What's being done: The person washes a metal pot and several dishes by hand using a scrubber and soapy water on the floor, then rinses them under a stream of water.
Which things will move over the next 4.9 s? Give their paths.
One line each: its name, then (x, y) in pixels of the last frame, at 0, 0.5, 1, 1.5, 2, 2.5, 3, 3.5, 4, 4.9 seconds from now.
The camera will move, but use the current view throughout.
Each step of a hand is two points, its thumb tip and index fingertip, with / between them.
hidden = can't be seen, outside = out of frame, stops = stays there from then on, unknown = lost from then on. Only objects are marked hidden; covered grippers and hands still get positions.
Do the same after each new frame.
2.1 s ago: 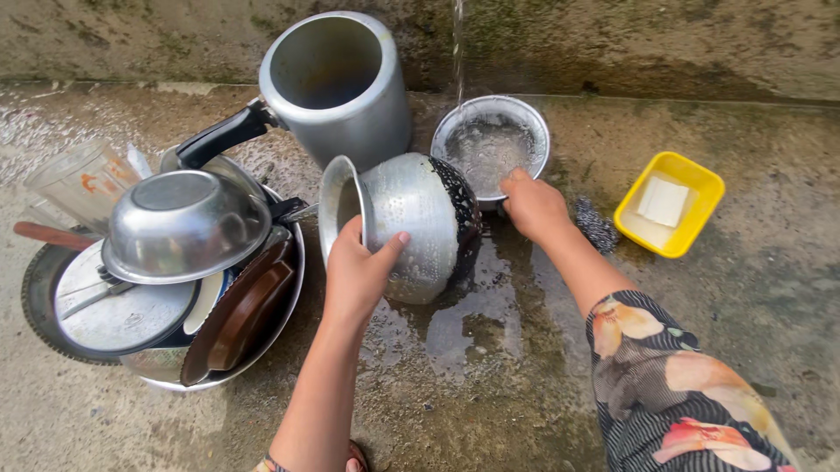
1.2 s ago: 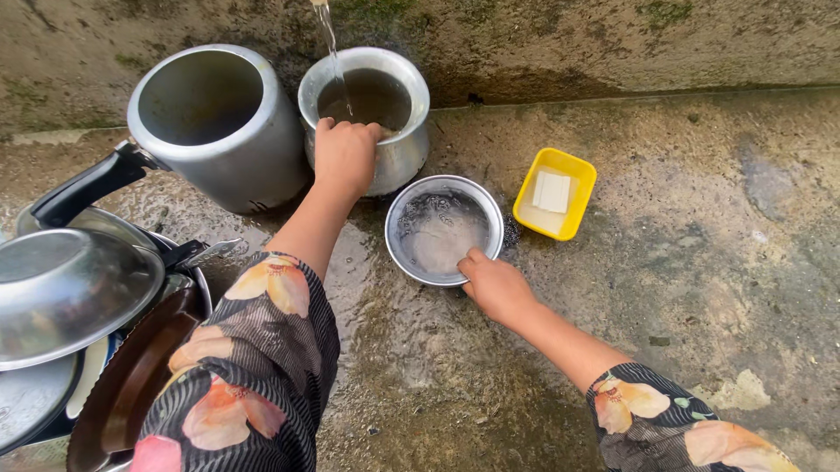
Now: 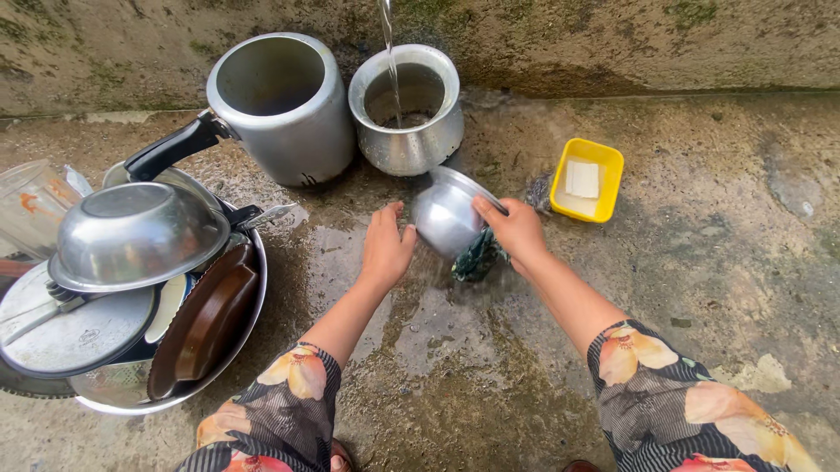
small aluminium pot: (454, 215) (463, 195) (460, 229) (464, 245) (473, 240) (466, 242) (471, 246) (464, 245) (460, 251) (457, 251)
dark green scrubbing cloth: (476, 257) (479, 249) (456, 319) (548, 178) (551, 176) (570, 181) (565, 229) (551, 219) hidden hidden
steel wool scrubber: (538, 193) (538, 193) (538, 193) (538, 193) (564, 163) (578, 179) (565, 205) (551, 234) hidden hidden
yellow soap dish with soap bar: (585, 180) (585, 180) (585, 180) (585, 180) (585, 180) (594, 175) (593, 197) (590, 215) stops
left hand: (410, 229)/(397, 205) (440, 206)/(413, 178) (424, 219)/(424, 189) (442, 220)/(462, 198) (449, 215)/(466, 194) (462, 214)/(477, 197) (461, 215)/(478, 195) (435, 217)/(458, 191) (436, 220)/(461, 200) (437, 219)/(464, 202)
right hand: (477, 203)/(483, 216) (493, 196)/(480, 204) (449, 300)/(442, 259) (556, 162)/(550, 161) (542, 202)/(541, 178) (582, 209)/(573, 186) (564, 246)/(567, 223) (536, 220)/(552, 220) (415, 267)/(414, 259) (438, 288)/(431, 284)

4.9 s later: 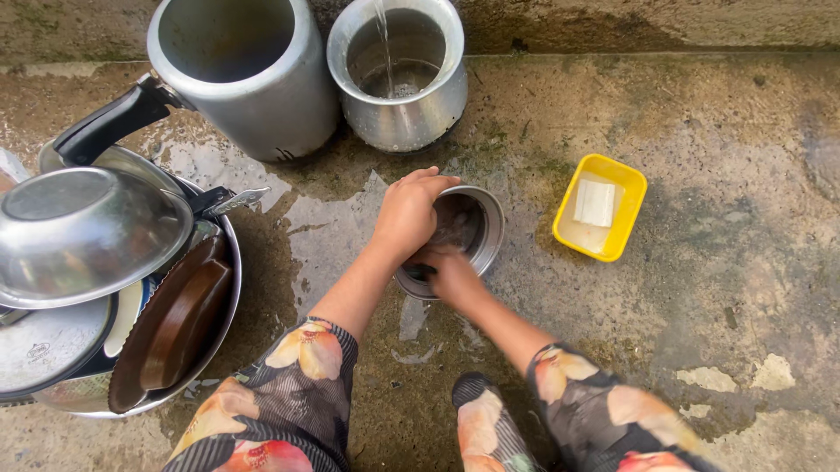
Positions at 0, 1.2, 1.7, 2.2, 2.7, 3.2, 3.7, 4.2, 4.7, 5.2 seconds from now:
small aluminium pot: (449, 240) (446, 239) (444, 232) (438, 243) (444, 251) (450, 239) (458, 243) (451, 251) (453, 265) (458, 261)
dark green scrubbing cloth: hidden hidden (414, 285) (453, 224) (446, 252) (412, 287) (418, 278) (423, 270) (462, 231) hidden
left hand: (426, 204)/(457, 183) (424, 225)/(458, 192) (425, 219)/(457, 190) (426, 216)/(458, 193) (422, 223)/(458, 200) (417, 222)/(457, 187) (421, 223)/(456, 189) (422, 225)/(448, 182) (453, 219)/(468, 206) (451, 211)/(462, 197)
right hand: (428, 274)/(420, 269) (402, 282)/(401, 260) (417, 297)/(409, 267) (469, 258)/(456, 243) (449, 278)/(429, 261) (417, 294)/(406, 264) (408, 298)/(405, 264) (443, 312)/(419, 279) (450, 266)/(444, 245) (434, 280)/(440, 260)

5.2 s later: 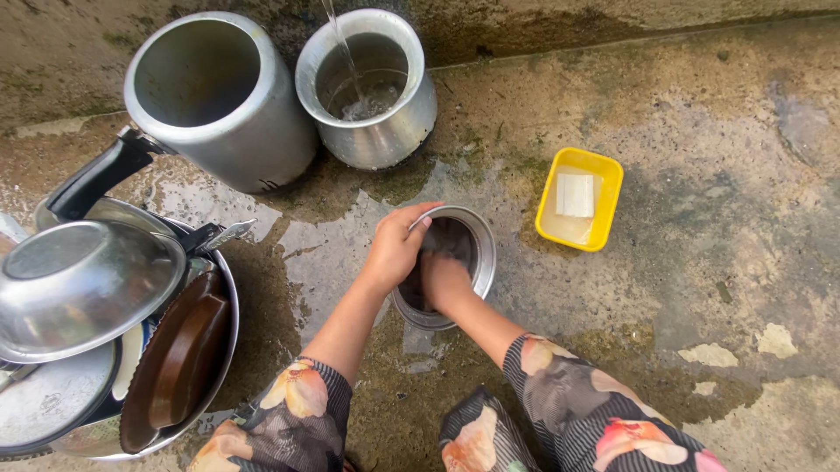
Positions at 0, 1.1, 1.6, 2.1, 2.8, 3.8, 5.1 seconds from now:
dark green scrubbing cloth: hidden hidden hidden hidden (443, 253) (556, 223) (556, 223)
right hand: (430, 287)/(434, 267) (408, 271)/(408, 271) (407, 253)/(409, 250) (405, 259)/(409, 248) (438, 269)/(437, 258) (480, 251)/(479, 246) (431, 251)/(433, 237)

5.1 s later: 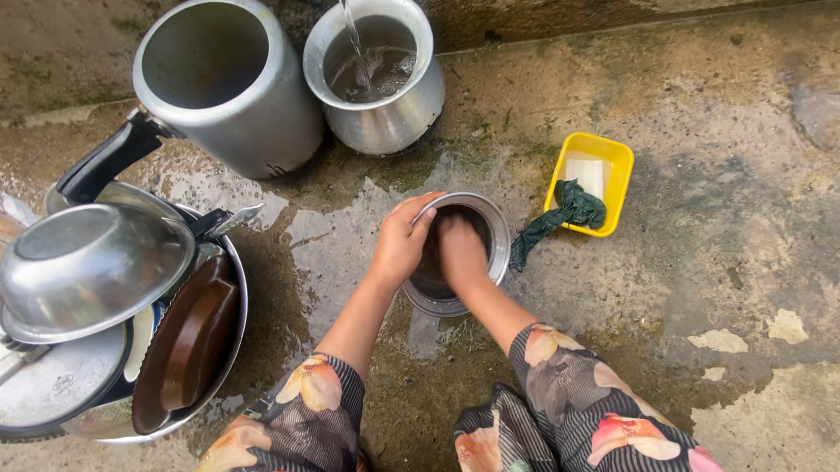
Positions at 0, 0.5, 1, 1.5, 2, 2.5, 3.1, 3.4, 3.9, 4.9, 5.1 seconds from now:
small aluminium pot: (454, 253) (460, 257) (462, 256) (462, 257) (471, 241) (466, 252) (469, 248) (463, 248) (468, 248) stops
left hand: (432, 212)/(440, 196) (448, 214)/(455, 200) (434, 230)/(464, 199) (438, 228)/(465, 202) (437, 240)/(457, 195) (433, 233)/(466, 201) (437, 237)/(466, 193) (433, 238)/(463, 193) (440, 228)/(474, 193) (435, 232)/(464, 195) (437, 231)/(467, 196)
right hand: (437, 239)/(439, 226) (443, 268)/(444, 256) (462, 310)/(453, 284) (419, 303)/(423, 284) (429, 276)/(437, 253) (476, 285)/(466, 272) (469, 293)/(451, 272) (412, 272)/(416, 258) (445, 290)/(442, 272) (477, 255)/(474, 242) (462, 266)/(457, 248)

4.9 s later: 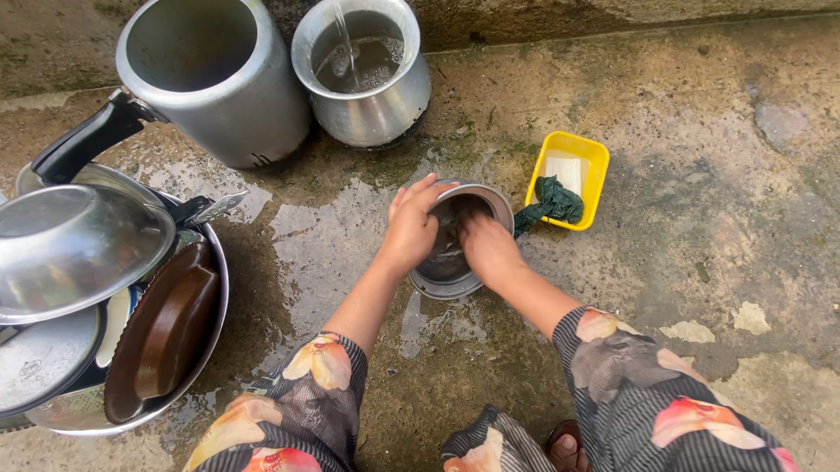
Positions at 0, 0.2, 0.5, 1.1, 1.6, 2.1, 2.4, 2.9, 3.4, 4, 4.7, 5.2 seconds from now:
left hand: (424, 222)/(453, 186) (427, 221)/(456, 187) (427, 213)/(450, 185) (414, 213)/(433, 179) (418, 212)/(439, 180) (418, 214)/(438, 181) (411, 212)/(430, 177) (419, 217)/(444, 181) (426, 220)/(450, 184) stops
right hand: (465, 247)/(462, 235) (450, 258)/(445, 241) (417, 232)/(419, 207) (428, 225)/(421, 206) (416, 224)/(415, 207) (438, 219)/(436, 207) (419, 237)/(414, 222) (420, 257)/(419, 245) (440, 251)/(443, 238) (459, 285)/(442, 272) (476, 268)/(466, 259) (411, 289)/(415, 269)

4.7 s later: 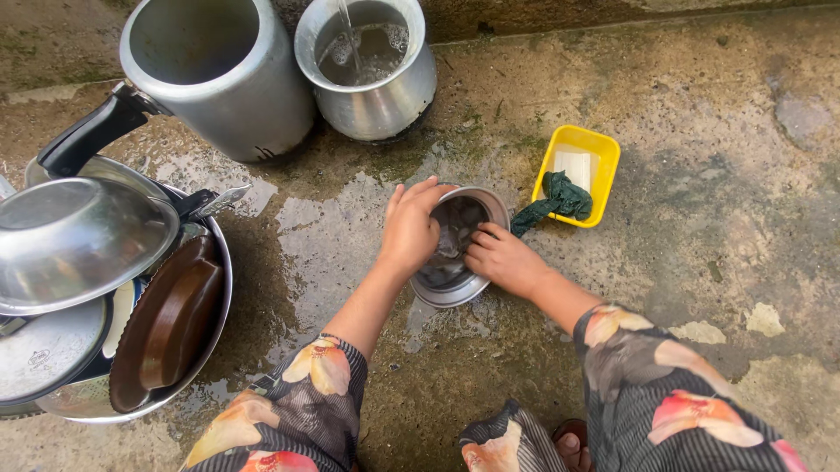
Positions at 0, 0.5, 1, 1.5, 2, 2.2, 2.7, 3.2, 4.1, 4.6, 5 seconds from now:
right hand: (483, 267)/(473, 258) (416, 287)/(421, 266) (401, 259)/(405, 253) (489, 250)/(478, 235) (452, 289)/(438, 261) (472, 268)/(459, 255) (407, 288)/(406, 261) (409, 275)/(420, 257) (415, 273)/(417, 259) (404, 267)/(413, 242) (468, 247)/(466, 227)

